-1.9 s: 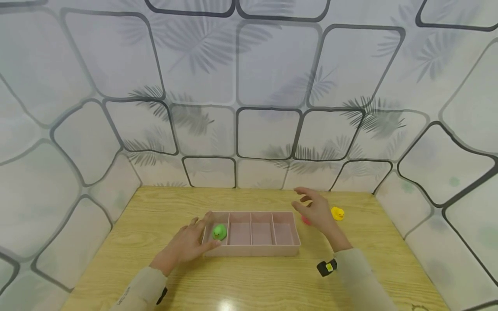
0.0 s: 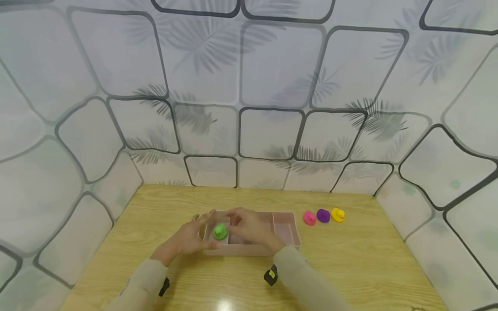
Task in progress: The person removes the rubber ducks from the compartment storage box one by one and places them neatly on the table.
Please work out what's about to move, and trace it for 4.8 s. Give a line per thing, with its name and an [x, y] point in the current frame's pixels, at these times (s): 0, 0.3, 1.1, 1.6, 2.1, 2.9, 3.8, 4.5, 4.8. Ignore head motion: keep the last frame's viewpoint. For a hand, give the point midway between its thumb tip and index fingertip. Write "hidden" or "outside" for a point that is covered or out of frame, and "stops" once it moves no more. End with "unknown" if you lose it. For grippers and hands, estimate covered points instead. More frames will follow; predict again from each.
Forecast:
green rubber duck: [220, 232] [220, 232] [219, 231] [218, 230] [218, 229] [219, 223] [242, 214] [256, 212] [267, 210]
right hand: [226, 221] [220, 224] [216, 231] [214, 232] [214, 232] [216, 222] [239, 215] [250, 216] [261, 212]

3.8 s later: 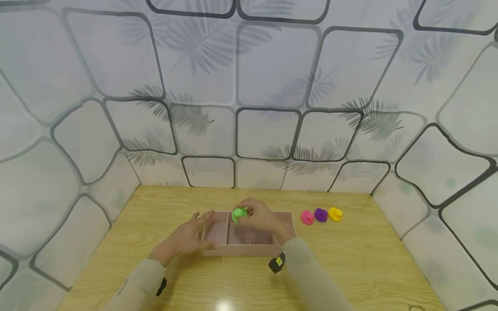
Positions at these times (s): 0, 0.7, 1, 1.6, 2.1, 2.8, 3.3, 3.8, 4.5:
green rubber duck: [240, 214] [254, 212] [264, 210] [281, 210] [295, 207] [322, 208] [337, 206] [345, 206] [351, 212]
right hand: [236, 216] [247, 216] [258, 212] [277, 211] [294, 206] [321, 205] [336, 205] [346, 205] [352, 211]

